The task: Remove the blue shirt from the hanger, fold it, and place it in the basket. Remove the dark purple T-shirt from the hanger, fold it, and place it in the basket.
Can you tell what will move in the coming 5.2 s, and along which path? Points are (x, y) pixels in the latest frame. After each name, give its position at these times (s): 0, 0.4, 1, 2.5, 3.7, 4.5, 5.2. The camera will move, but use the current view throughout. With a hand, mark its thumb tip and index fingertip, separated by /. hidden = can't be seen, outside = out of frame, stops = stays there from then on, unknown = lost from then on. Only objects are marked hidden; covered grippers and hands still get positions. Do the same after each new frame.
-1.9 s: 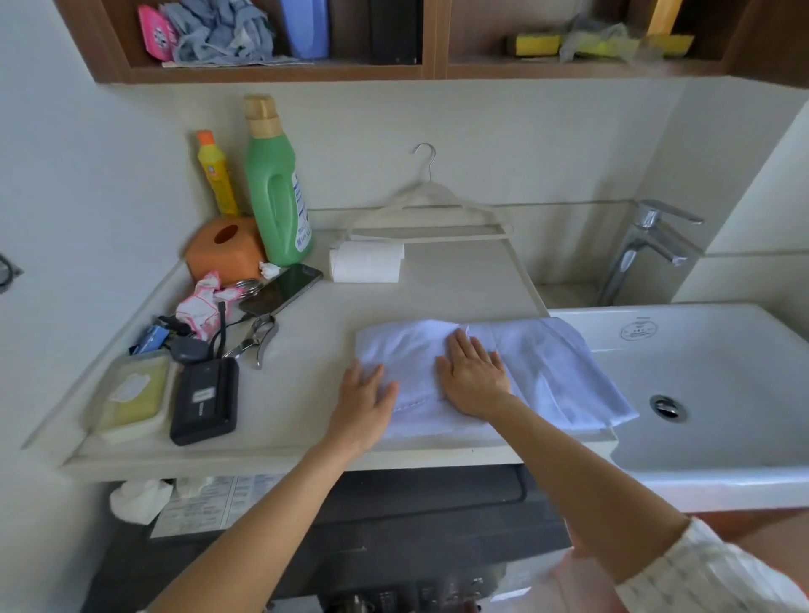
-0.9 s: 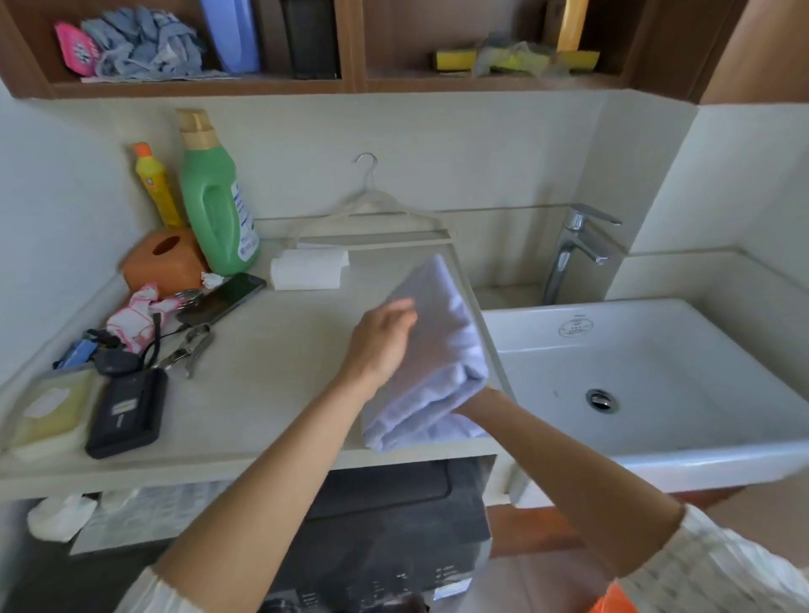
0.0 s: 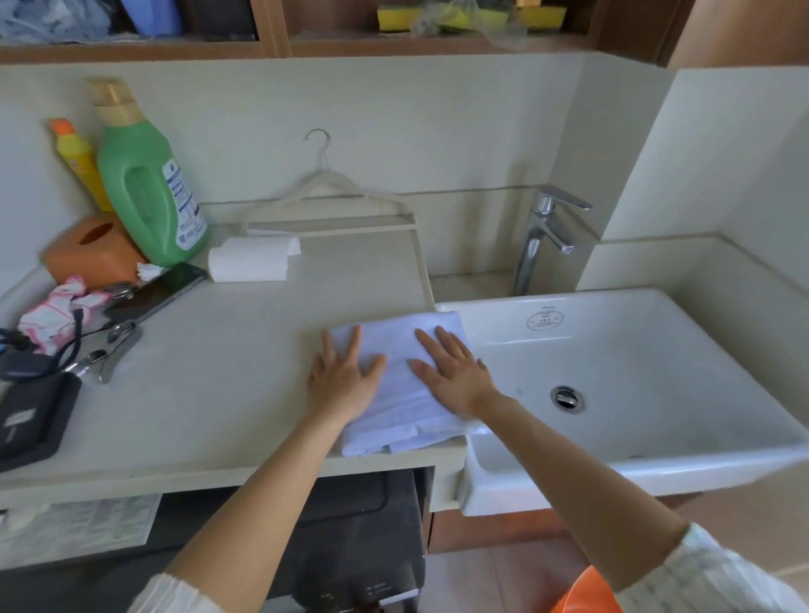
light blue shirt: (399, 383) (413, 377) (689, 602) outside outside outside hidden
left hand: (382, 353)/(355, 325) (369, 343)/(345, 347) (609, 523)/(622, 543) outside outside unknown
right hand: (411, 363)/(415, 333) (450, 362)/(453, 367) outside outside outside unknown

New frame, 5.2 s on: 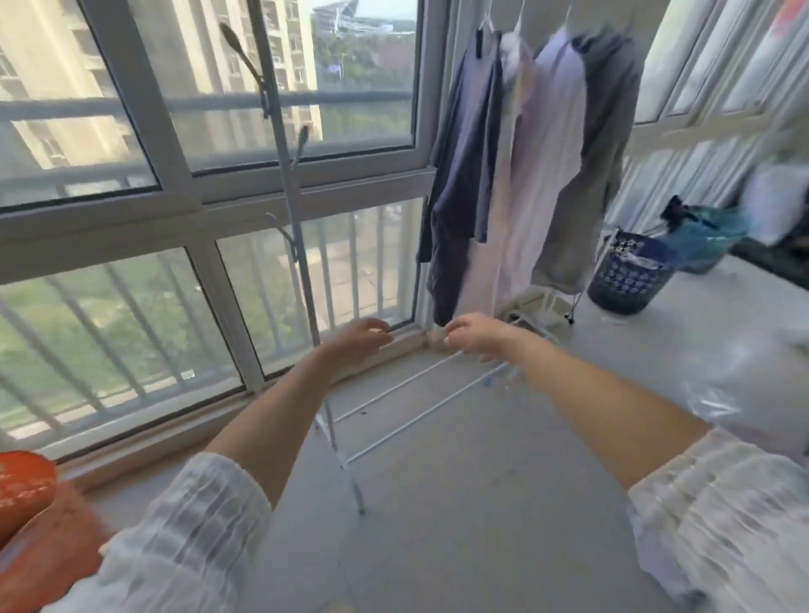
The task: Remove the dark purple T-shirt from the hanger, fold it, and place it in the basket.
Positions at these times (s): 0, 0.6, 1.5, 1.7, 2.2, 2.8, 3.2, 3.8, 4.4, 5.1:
dark purple T-shirt: (463, 177) (463, 177) (485, 182) (494, 173) (457, 169) (358, 192) (281, 206) (347, 185) (406, 249) (415, 498)
white plastic hanger: (487, 28) (487, 28) (494, 22) (499, 22) (456, 18) (313, 8) (268, 5) outside (361, 86) (256, 387)
left hand: (391, 335)/(389, 329) (479, 113)/(490, 115) (555, 33)/(531, 63) (541, 52)/(527, 74) (493, 63)/(480, 87) (360, 77)/(370, 91) (323, 73)/(326, 98) (373, 46)/(370, 58) (399, 129)/(394, 140) (324, 415)/(345, 444)
right hand: (443, 340)/(439, 334) (557, 133)/(553, 127) (509, 26)/(506, 36) (512, 32)/(520, 45) (465, 38)/(471, 45) (328, 35)/(333, 47) (288, 30)/(291, 46) outside/(332, 16) (364, 91)/(387, 115) (302, 398)/(326, 388)

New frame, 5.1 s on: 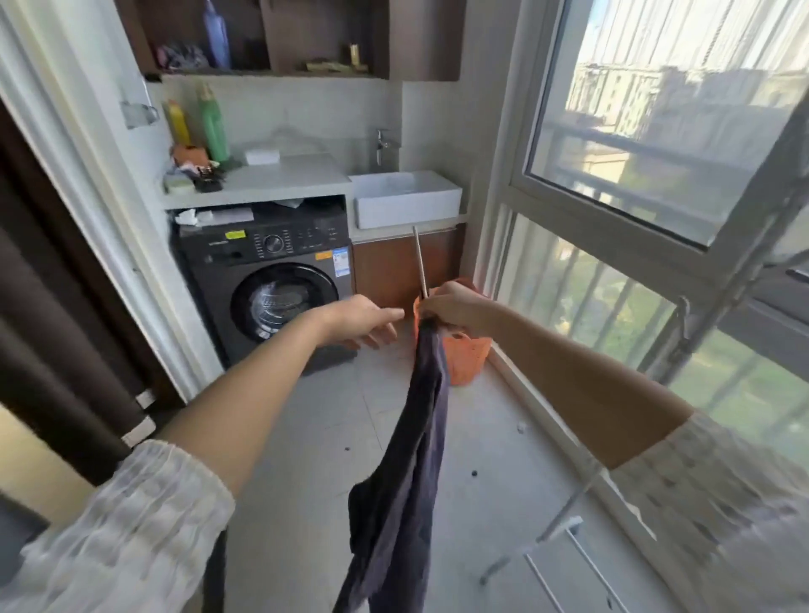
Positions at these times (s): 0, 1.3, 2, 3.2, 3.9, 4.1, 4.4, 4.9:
dark purple T-shirt: (407, 480) (311, 183) (281, 135) (289, 192) (286, 192) (288, 186) stops
white plastic hanger: (423, 284) (303, 103) (262, 44) (276, 132) (277, 110) (276, 93) (272, 85) (279, 112)
left hand: (401, 310)/(396, 339) (256, 114)/(247, 118) (227, 57)/(223, 64) (250, 150)/(251, 149) (240, 152)/(241, 149) (257, 141)/(251, 137) (217, 97)/(220, 99) (255, 124)/(256, 127)
right hand: (424, 312)/(429, 319) (333, 124)/(333, 126) (289, 56)/(290, 56) (274, 139)/(284, 149) (287, 118)/(292, 124) (284, 96)/(285, 105) (275, 82)/(282, 93) (286, 117)/(287, 121)

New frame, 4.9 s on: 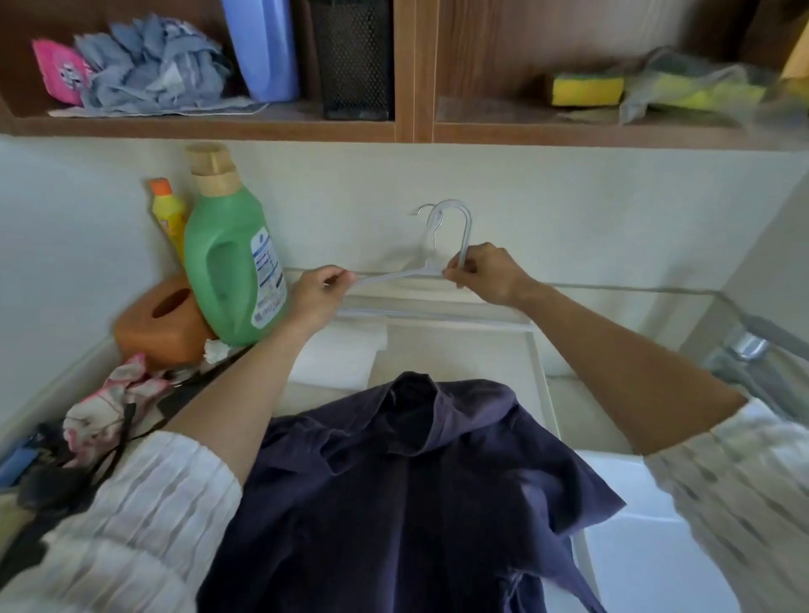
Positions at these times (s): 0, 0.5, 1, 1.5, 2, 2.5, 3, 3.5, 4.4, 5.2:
dark purple T-shirt: (411, 506) (411, 506) (411, 506) (411, 506) (379, 562) (361, 594) (364, 608) (365, 571) outside outside
white plastic hanger: (423, 272) (419, 285) (420, 282) (422, 288) (428, 299) stops
left hand: (352, 278)/(354, 285) (367, 295)/(359, 296) (368, 292)/(359, 281) (376, 301)/(373, 294) (371, 408)/(355, 398) (263, 352)/(255, 382) (330, 416)/(318, 396) (211, 412)/(274, 398) (322, 420)/(313, 435) (309, 442)/(269, 543)
right hand: (448, 270)/(450, 278) (430, 281)/(450, 281) (442, 274)/(447, 278) (439, 274)/(459, 275) (414, 405)/(420, 370) (474, 376)/(482, 376) (491, 357)/(491, 367) (553, 385)/(551, 386) (614, 395)/(603, 395) (288, 555)/(300, 488)

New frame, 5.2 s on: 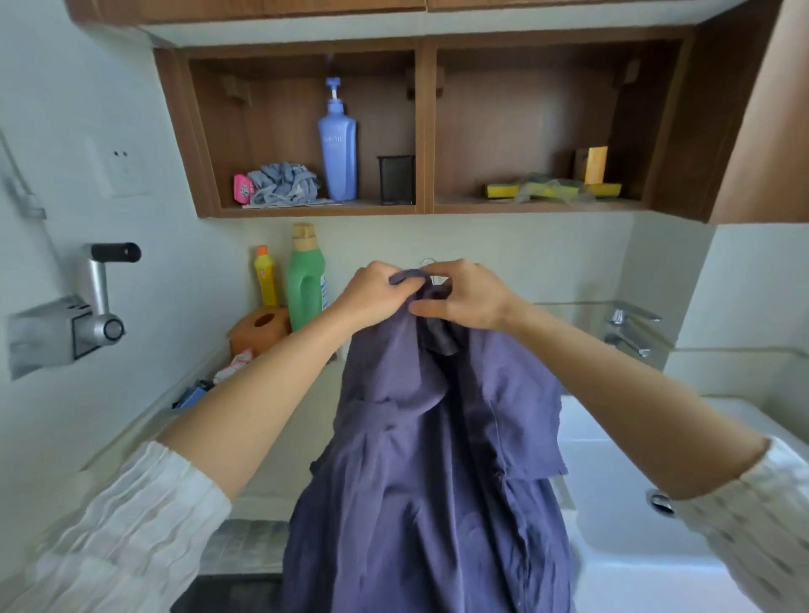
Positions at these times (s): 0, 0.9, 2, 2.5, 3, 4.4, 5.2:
dark purple T-shirt: (436, 455) outside outside (517, 597) (465, 572) (418, 494) (414, 476)
left hand: (418, 278)/(409, 305) (519, 462)/(481, 434) (561, 459)/(549, 481) (509, 450)/(498, 437) (196, 434)/(226, 425) (326, 353)/(314, 358) (334, 332)/(324, 349)
right hand: (418, 300)/(416, 291) (639, 352)/(609, 345) (620, 467)/(596, 436) (694, 410)/(696, 426) (759, 355)/(730, 352) (486, 334)/(508, 356) (454, 328)/(464, 339)

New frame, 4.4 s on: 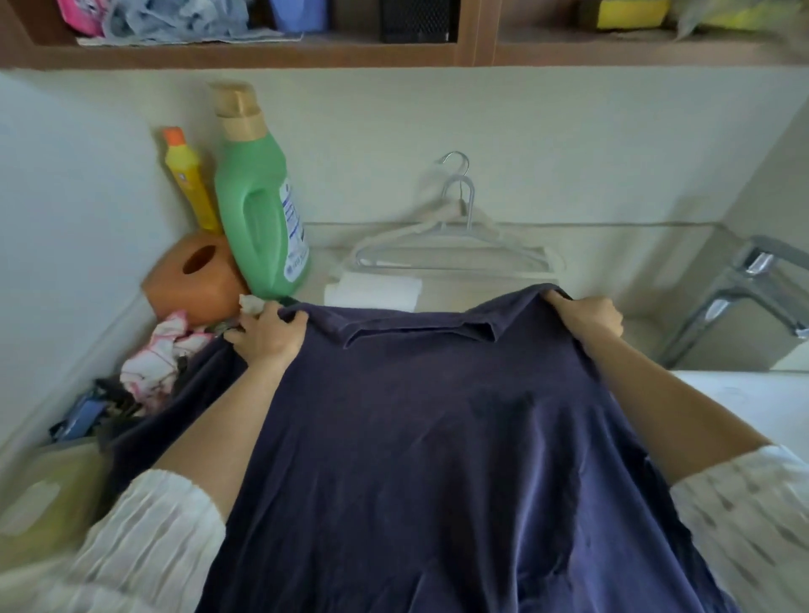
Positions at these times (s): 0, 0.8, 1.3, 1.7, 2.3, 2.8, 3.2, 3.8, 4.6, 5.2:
dark purple T-shirt: (430, 468) (424, 443) (409, 468) (409, 468) (422, 466) (449, 466) (441, 464) (434, 466) (428, 472) (418, 467)
left hand: (300, 315)/(283, 319) (309, 281)/(297, 303) (334, 300)/(338, 296) (198, 529)/(180, 497) outside/(191, 599) (215, 612)/(226, 599) (202, 508)/(203, 529) (106, 483)/(107, 488) (152, 488)/(89, 440) outside
right hand: (546, 289)/(571, 318) (493, 273)/(504, 289) (456, 315)/(456, 306) (430, 499)/(417, 466) outside/(438, 597) outside/(493, 599) (488, 591)/(489, 552) (478, 581)/(480, 545) (445, 586)/(463, 550) outside

